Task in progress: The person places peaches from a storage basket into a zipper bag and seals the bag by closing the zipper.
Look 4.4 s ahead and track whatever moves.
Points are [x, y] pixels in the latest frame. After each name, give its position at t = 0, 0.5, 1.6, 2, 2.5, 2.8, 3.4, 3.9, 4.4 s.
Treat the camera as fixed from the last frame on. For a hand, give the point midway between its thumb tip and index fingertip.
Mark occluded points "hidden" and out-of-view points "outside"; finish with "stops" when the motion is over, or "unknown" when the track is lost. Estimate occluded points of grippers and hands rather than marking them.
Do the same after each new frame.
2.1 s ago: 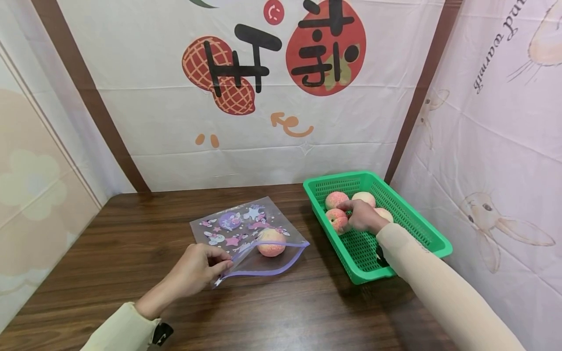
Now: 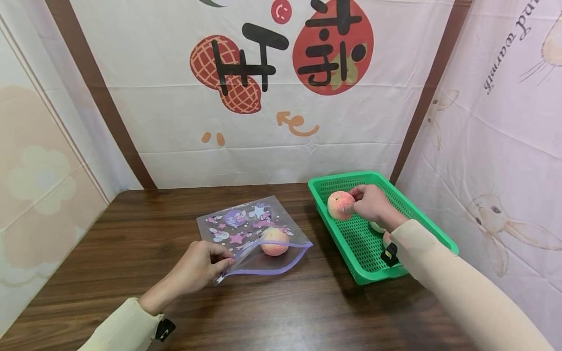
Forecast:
pink and yellow peach: [341, 206] [334, 204] [311, 225] [303, 238] [296, 249] [291, 257] [281, 264] [274, 263] [270, 262]
right hand: [334, 203] [326, 201] [304, 222] [296, 234] [288, 246] [283, 253] [274, 260] [268, 259] [263, 259]

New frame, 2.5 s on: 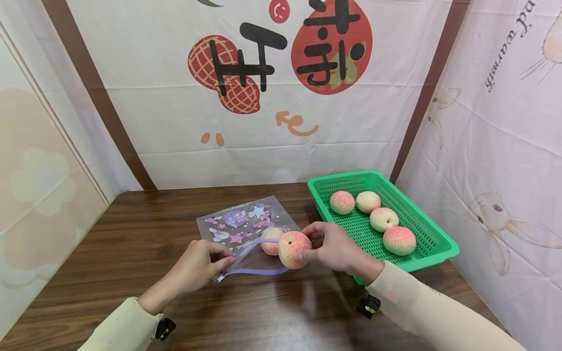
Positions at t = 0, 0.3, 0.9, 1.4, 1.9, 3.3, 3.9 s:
pink and yellow peach: [295, 250] [290, 258] [280, 265] [274, 263] [270, 262] [260, 258] [259, 253]
right hand: [287, 246] [283, 254] [273, 261] [268, 259] [263, 260] [250, 256] [250, 250]

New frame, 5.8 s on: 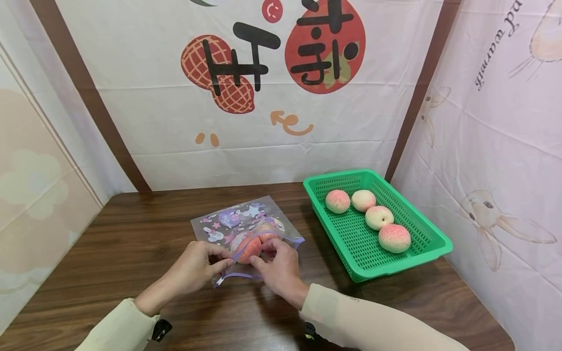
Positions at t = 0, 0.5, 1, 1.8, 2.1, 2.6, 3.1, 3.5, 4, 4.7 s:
right hand: [245, 253] [248, 254] [252, 252] [269, 237] [274, 230] [286, 213] [294, 204] [307, 197] [317, 185] [325, 182]

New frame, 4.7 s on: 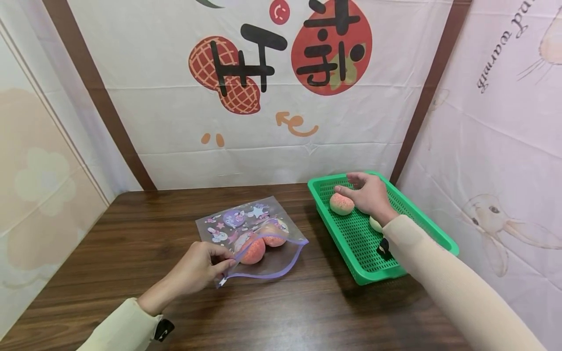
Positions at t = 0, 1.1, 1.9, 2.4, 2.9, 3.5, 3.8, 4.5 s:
right hand: [330, 182] [334, 189] [333, 193] [331, 194] [331, 195] stops

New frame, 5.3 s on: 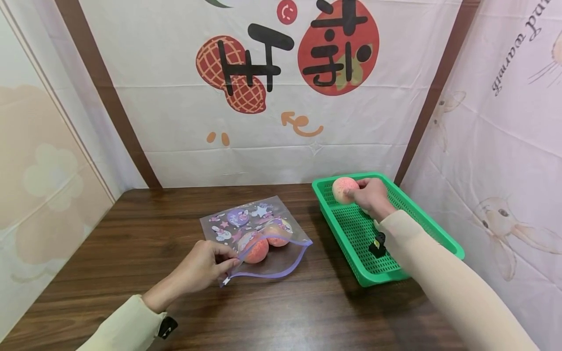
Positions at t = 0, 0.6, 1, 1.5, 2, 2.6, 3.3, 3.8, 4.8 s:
pink and yellow peach: [345, 191] [335, 195] [324, 201] [313, 216] [306, 227] [295, 243] [284, 261] [276, 265] [269, 262]
right hand: [338, 189] [329, 192] [319, 197] [309, 211] [303, 223] [290, 238] [278, 256] [270, 261] [262, 259]

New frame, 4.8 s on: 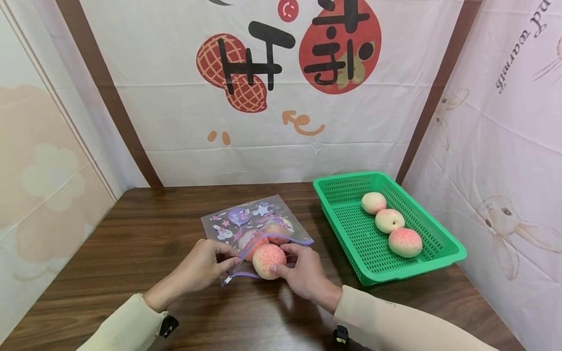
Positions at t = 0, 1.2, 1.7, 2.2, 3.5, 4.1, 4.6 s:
pink and yellow peach: [270, 261] [259, 252] [256, 246] [254, 245] [260, 245] stops
right hand: [263, 258] [252, 248] [247, 244] [245, 242] [264, 252] [282, 235] [300, 219]

